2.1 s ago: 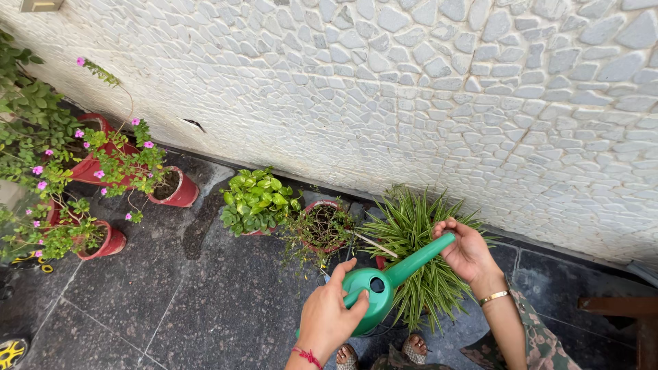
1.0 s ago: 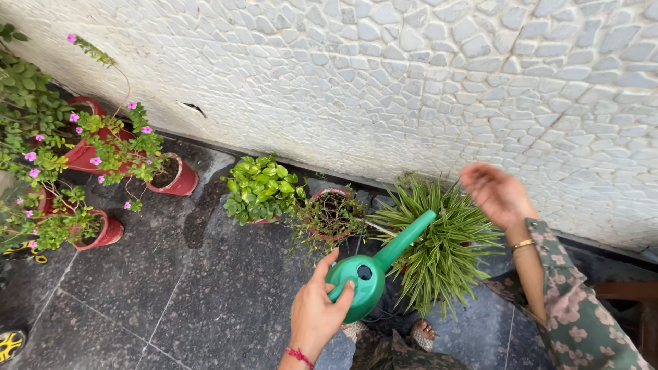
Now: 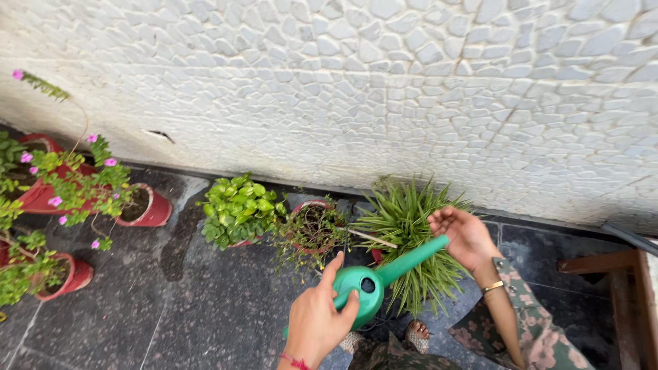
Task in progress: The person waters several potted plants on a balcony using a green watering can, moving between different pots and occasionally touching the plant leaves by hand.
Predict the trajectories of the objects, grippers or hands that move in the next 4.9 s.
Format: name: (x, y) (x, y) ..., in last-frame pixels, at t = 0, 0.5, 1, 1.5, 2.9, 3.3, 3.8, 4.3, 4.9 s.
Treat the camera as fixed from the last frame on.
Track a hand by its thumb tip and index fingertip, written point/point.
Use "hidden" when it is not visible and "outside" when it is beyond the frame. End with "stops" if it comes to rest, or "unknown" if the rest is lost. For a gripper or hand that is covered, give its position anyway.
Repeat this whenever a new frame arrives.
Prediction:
green watering can: (360, 293) (358, 293) (349, 291) (334, 304) (347, 291) (347, 290) (341, 289) (349, 296) (376, 253)
left hand: (355, 295)/(338, 251) (355, 295)/(338, 248) (342, 296)/(322, 256) (324, 308)/(303, 268) (343, 292)/(333, 252) (343, 291)/(331, 250) (333, 291)/(307, 248) (338, 294)/(314, 255) (377, 270)/(343, 233)
right hand: (452, 206)/(448, 214) (445, 220)/(445, 225) (434, 220)/(434, 225) (454, 172)/(447, 175) (441, 222)/(436, 229) (435, 222)/(433, 226) (436, 197)/(421, 200) (446, 183)/(427, 187) (390, 250)/(389, 281)

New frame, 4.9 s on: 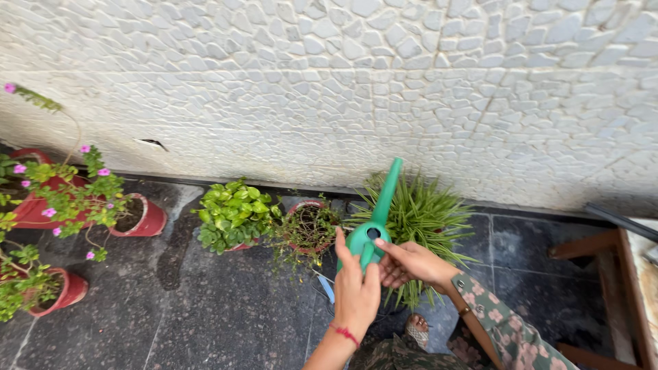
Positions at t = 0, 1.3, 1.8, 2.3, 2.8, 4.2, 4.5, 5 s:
green watering can: (368, 246) (416, 213) (431, 208) (416, 241) (396, 252) (364, 276) (359, 276) (346, 268)
left hand: (369, 260)/(335, 227) outside/(586, 368) (501, 289)/(486, 284) (410, 232)/(414, 257) (397, 254)/(401, 270) (363, 272)/(351, 286) (355, 270)/(344, 284) (330, 274)/(326, 293)
right hand: (382, 243)/(382, 274) (425, 198)/(424, 208) (442, 197)/(439, 207) (422, 245)/(409, 253) (408, 293)/(409, 308) (437, 186)/(436, 190) (435, 186)/(436, 191) (438, 166)/(434, 171)

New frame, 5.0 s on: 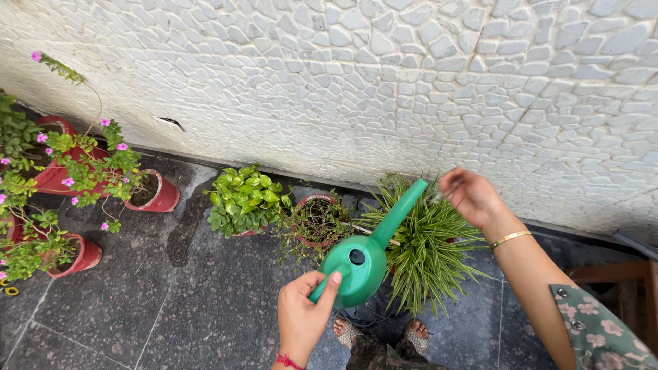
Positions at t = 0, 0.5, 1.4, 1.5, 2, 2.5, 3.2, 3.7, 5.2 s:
green watering can: (354, 268) (352, 277) (352, 286) (352, 286) (351, 284) (348, 288) (344, 305) (343, 307) (205, 261)
left hand: (337, 274)/(330, 292) (336, 280)/(331, 295) (345, 284)/(336, 297) (345, 285)/(335, 296) (350, 284)/(336, 295) (347, 288)/(330, 303) (327, 319)/(321, 335) (327, 319)/(322, 338) (196, 264)/(189, 274)
right hand: (459, 170)/(454, 175) (466, 188)/(450, 196) (444, 205)/(442, 211) (442, 207)/(440, 213) (440, 212)/(439, 217) (444, 214)/(443, 217) (449, 190)/(446, 193) (465, 208)/(452, 213) (307, 182)/(299, 188)

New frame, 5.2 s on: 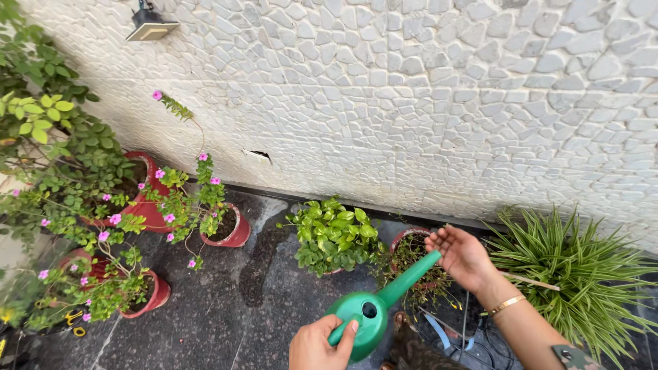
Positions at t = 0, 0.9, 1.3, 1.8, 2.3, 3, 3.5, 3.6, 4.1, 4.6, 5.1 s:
green watering can: (360, 321) (351, 290) (344, 286) (332, 269) (328, 266) (327, 273) (328, 272) (328, 273) (330, 278) stops
left hand: (353, 324)/(341, 334) (350, 294)/(337, 303) (333, 292)/(316, 305) (316, 280)/(303, 291) (311, 274)/(299, 286) (308, 277)/(298, 289) (311, 275)/(299, 287) (313, 276)/(302, 287) (323, 279)/(311, 288) stops
right hand: (449, 226)/(442, 234) (440, 227)/(438, 232) (447, 227)/(445, 229) (463, 238)/(459, 240) (477, 259)/(467, 258) (466, 245)/(471, 246) (451, 254)/(454, 248) (447, 248)/(442, 247) (438, 239)/(427, 246) (431, 243)/(427, 248) (428, 245)/(426, 248)

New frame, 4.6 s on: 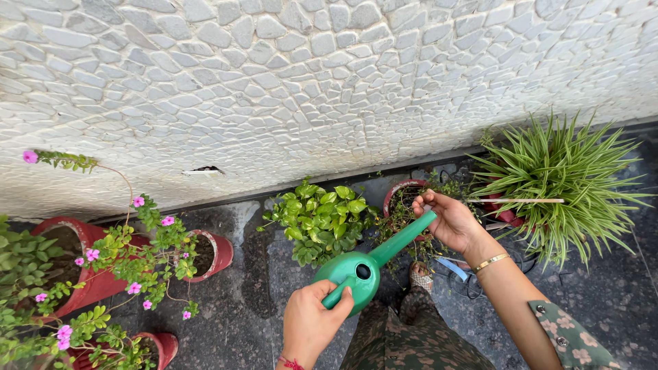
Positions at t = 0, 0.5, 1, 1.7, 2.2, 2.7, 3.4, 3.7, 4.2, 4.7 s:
green watering can: (350, 282) (350, 283) (346, 279) (348, 261) (347, 259) (348, 256) (349, 261) (351, 263) (339, 292) (327, 332)
left hand: (348, 290)/(337, 305) (348, 292)/(337, 306) (335, 289)/(326, 306) (338, 272)/(330, 290) (336, 268)/(329, 285) (338, 263)/(329, 279) (339, 265)/(331, 280) (341, 266)/(333, 282) (329, 295)/(325, 314) (321, 331)/(321, 357)
right hand: (432, 191)/(430, 198) (429, 194)/(429, 199) (448, 183)/(448, 188) (460, 182)/(457, 185) (477, 187)/(469, 188) (471, 192)/(467, 184) (475, 190)/(481, 180) (479, 195)/(481, 194) (431, 185)/(412, 198) (362, 199)/(352, 213)

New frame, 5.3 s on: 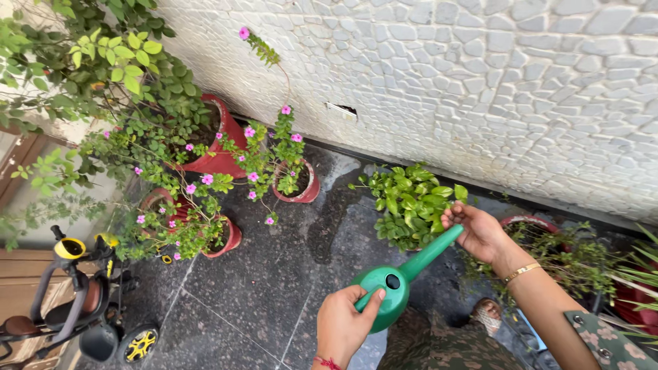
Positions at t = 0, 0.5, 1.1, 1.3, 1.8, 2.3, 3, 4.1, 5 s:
green watering can: (381, 295) (348, 272) (336, 248) (335, 248) (333, 250) (337, 250) (338, 254) (338, 265) (339, 263)
left hand: (381, 293)/(366, 313) (344, 272)/(333, 287) (327, 254)/(319, 270) (324, 254)/(318, 269) (322, 254)/(316, 269) (326, 254)/(320, 269) (330, 254)/(323, 268) (333, 263)/(323, 276) (329, 268)/(324, 279)
right hand: (459, 203)/(458, 211) (442, 196)/(440, 201) (437, 179)/(434, 184) (444, 177)/(439, 182) (443, 181)/(434, 185) (441, 195)/(437, 191) (440, 183)/(426, 192) (437, 197)/(435, 201) (451, 172)/(441, 176)

